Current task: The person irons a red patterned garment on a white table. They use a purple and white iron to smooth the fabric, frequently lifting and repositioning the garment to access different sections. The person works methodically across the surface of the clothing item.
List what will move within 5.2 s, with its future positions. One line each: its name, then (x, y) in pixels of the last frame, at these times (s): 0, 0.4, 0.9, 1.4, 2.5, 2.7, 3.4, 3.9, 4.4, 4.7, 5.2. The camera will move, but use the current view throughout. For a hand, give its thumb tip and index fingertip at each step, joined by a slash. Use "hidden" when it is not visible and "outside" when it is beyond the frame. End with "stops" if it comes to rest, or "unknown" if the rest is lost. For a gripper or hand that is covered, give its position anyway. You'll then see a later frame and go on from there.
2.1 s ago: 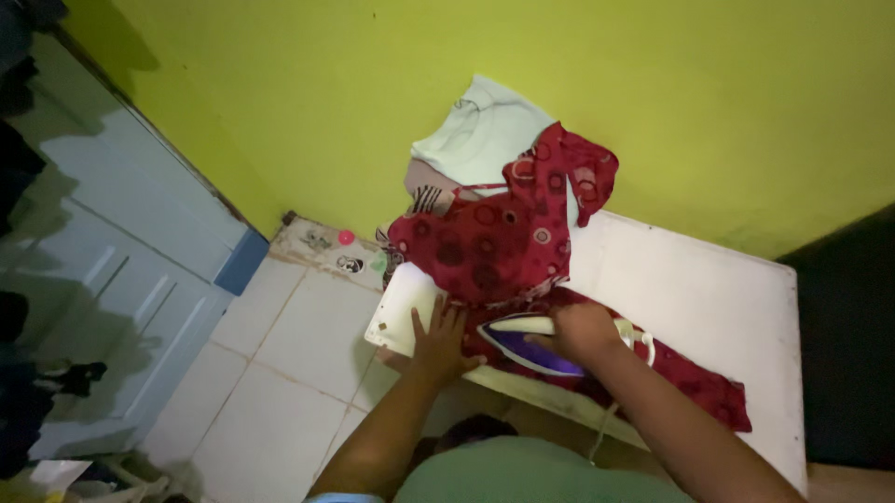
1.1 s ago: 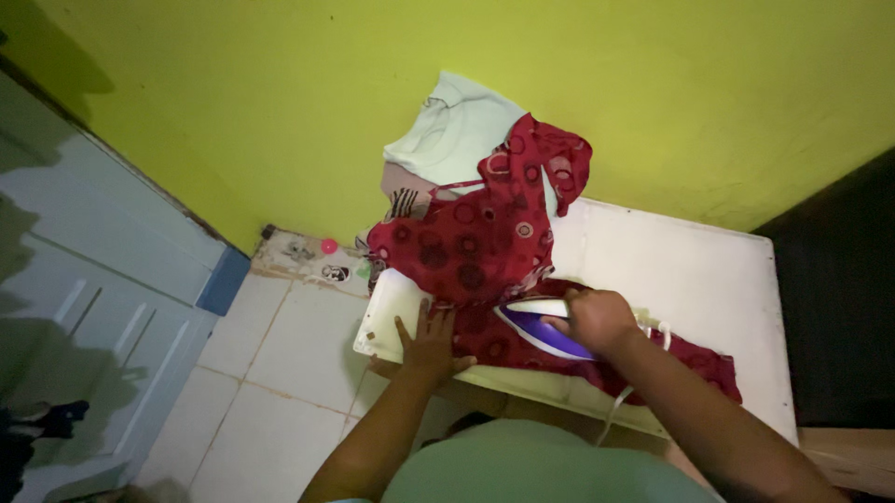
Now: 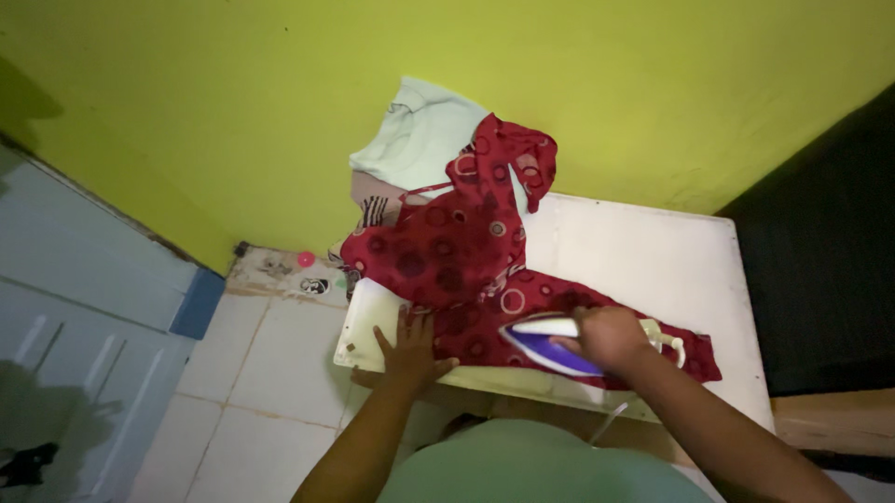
purple and white iron: (566, 347) (590, 338) (627, 315) (639, 354) (695, 367) (702, 367) (560, 350) (691, 373) (716, 409) (809, 335) (816, 332)
right hand: (554, 343)/(581, 326) (581, 332)/(613, 325) (616, 284)/(649, 300) (630, 348)/(664, 338) (686, 345)/(726, 365) (695, 344)/(731, 372) (524, 347)/(553, 339) (665, 356)/(699, 368) (708, 395)/(720, 382) (795, 368)/(817, 355) (782, 359)/(811, 363)

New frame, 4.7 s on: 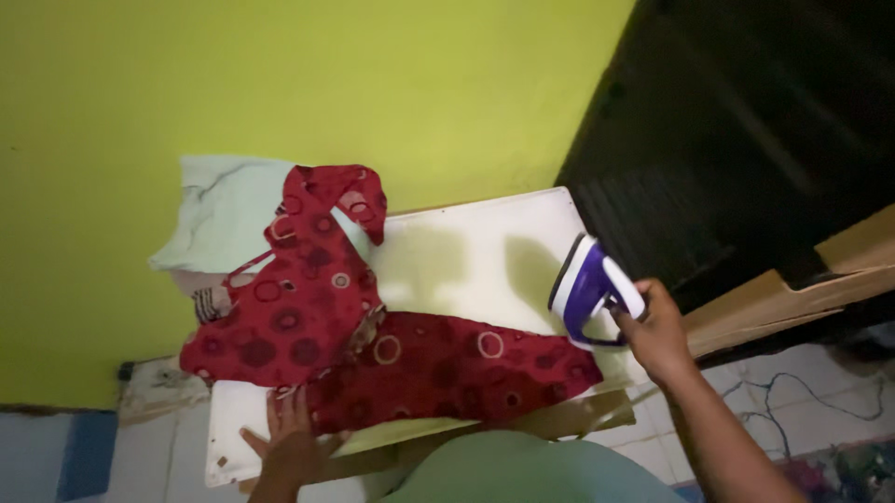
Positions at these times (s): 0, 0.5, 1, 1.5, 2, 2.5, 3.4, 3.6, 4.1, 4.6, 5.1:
purple and white iron: (593, 291) (620, 276) (622, 280) (624, 285) (623, 286) (608, 308) stops
red patterned garment: (338, 319) (338, 319) (338, 319) (338, 319) (338, 319) (331, 337) (447, 323) (466, 324) (453, 362) (464, 390) (474, 366)
left hand: (346, 439)/(297, 389) (348, 437)/(296, 390) (347, 435)/(294, 390) (348, 433)/(296, 387) (346, 432)/(294, 385) (391, 421)/(401, 395) (354, 398)/(347, 332) (326, 372)/(314, 342) (312, 368)/(318, 331) (301, 377)/(289, 370) (264, 353)/(271, 338)
right hand: (615, 312)/(626, 295) (617, 301)/(638, 296) (621, 305)/(643, 299) (622, 307)/(641, 301) (618, 316)/(638, 297) (502, 406)/(501, 369) (610, 264)/(575, 272) (629, 244)/(603, 231) (581, 307)/(571, 300) (592, 326)/(586, 314) (645, 288)/(632, 284)

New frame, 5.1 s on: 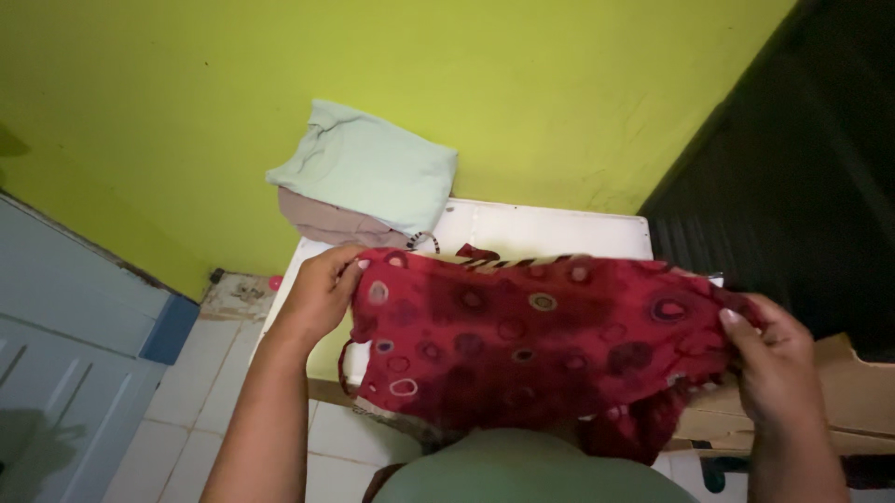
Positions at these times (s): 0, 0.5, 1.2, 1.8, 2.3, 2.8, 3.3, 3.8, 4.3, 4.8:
red patterned garment: (531, 342) (538, 351) (488, 300) (596, 100) (460, 286) (468, 302) (470, 295) (476, 291) (479, 308) (481, 315)
left hand: (366, 262)/(373, 254) (372, 280)/(370, 273) (297, 163)/(321, 149) outside (345, 225)/(348, 190) (474, 419)/(475, 359) (384, 344)/(393, 346) (394, 382)/(380, 341) (379, 386)/(384, 366) (373, 293)/(336, 268)
right hand: (733, 312)/(719, 306) (732, 314)/(723, 305) (709, 282)/(686, 263) (755, 228)/(839, 193) (462, 383)/(441, 335) (577, 339)/(560, 300) (555, 374)/(550, 365) (629, 378)/(631, 367) (686, 423)/(683, 412) (573, 355)/(578, 321)

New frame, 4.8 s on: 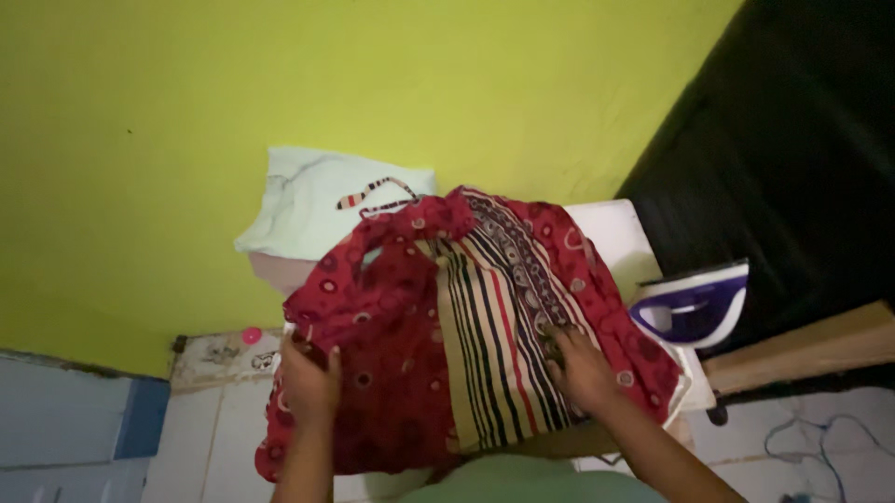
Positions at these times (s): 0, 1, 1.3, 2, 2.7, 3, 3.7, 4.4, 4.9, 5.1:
purple and white iron: (692, 306) (692, 306) (692, 306) (692, 306) (692, 306) (710, 317) outside (889, 420) (605, 378) (569, 381)
red patterned garment: (454, 338) (459, 332) (451, 291) (447, 280) (449, 287) (447, 293) (470, 296) (473, 306) (466, 312) (467, 315)
left hand: (336, 348)/(289, 331) (300, 256)/(291, 236) (344, 211)/(320, 192) (352, 233)/(300, 204) (372, 386)/(382, 367) (388, 397)/(394, 371) (638, 407)/(639, 369) (622, 382)/(618, 350) (514, 388)/(487, 343) (504, 390)/(484, 347)
right hand: (552, 364)/(551, 328) (553, 353)/(574, 310) (556, 326)/(579, 299) (554, 223)/(600, 193) (634, 384)/(635, 369) (663, 353)/(709, 337) (821, 390)/(823, 376) (819, 388)/(821, 381) (571, 329)/(562, 327) (526, 335)/(522, 319)

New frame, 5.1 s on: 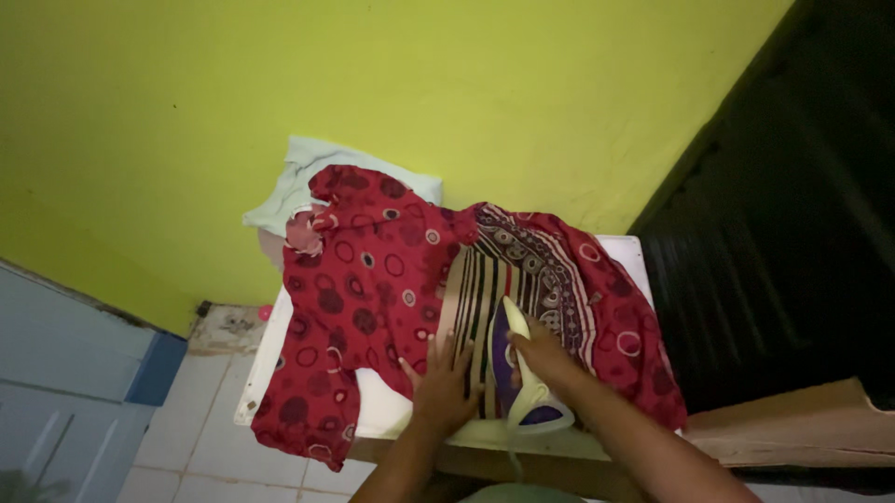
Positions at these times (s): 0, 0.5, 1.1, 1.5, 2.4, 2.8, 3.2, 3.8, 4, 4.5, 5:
purple and white iron: (524, 367) (545, 365) (561, 376) (567, 363) (650, 369) (653, 394) (558, 369) (633, 383) (648, 406) (589, 376) (380, 379)
left hand: (480, 385)/(468, 341) (489, 383)/(474, 338) (490, 350)/(485, 312) (488, 353)/(481, 314) (491, 350)/(482, 312) (490, 351)/(483, 311) (492, 357)/(483, 315) (494, 361)/(491, 321) (527, 381)/(523, 338) (456, 350)/(453, 328) (343, 404)/(328, 375)
right hand: (510, 335)/(511, 321) (536, 337)/(537, 301) (550, 346)/(552, 313) (557, 341)/(559, 305) (649, 343)/(658, 309) (646, 362)/(653, 322) (534, 347)/(534, 306) (640, 370)/(646, 334) (654, 389)/(656, 349) (598, 367)/(593, 318) (382, 365)/(362, 329)

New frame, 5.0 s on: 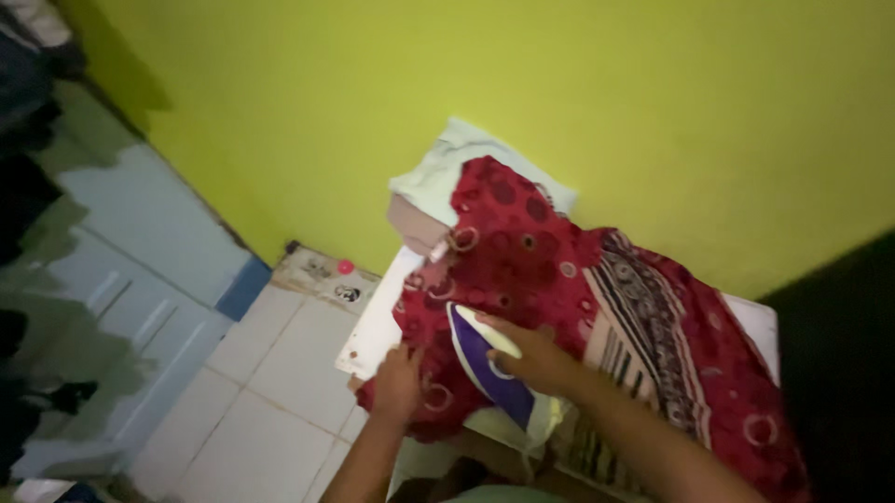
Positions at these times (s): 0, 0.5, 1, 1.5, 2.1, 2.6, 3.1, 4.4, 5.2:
purple and white iron: (501, 370) (475, 360) (493, 347) (532, 354) (558, 351) (571, 361) (590, 382) (626, 392) (648, 416)
red patterned garment: (566, 314) (577, 311) (592, 310) stops
left hand: (427, 377)/(421, 345) (428, 330)/(417, 293) (432, 334)/(429, 300) (430, 333)/(427, 300) (427, 333)/(424, 299) (511, 358)/(520, 322) stops
right hand: (490, 356)/(479, 315) (463, 343)/(457, 308) (485, 332)/(485, 297) (525, 336)/(527, 302) (554, 324)/(563, 293) (566, 342)/(577, 308) (593, 360)/(607, 331) (634, 372)/(651, 341) (662, 397)/(678, 369)

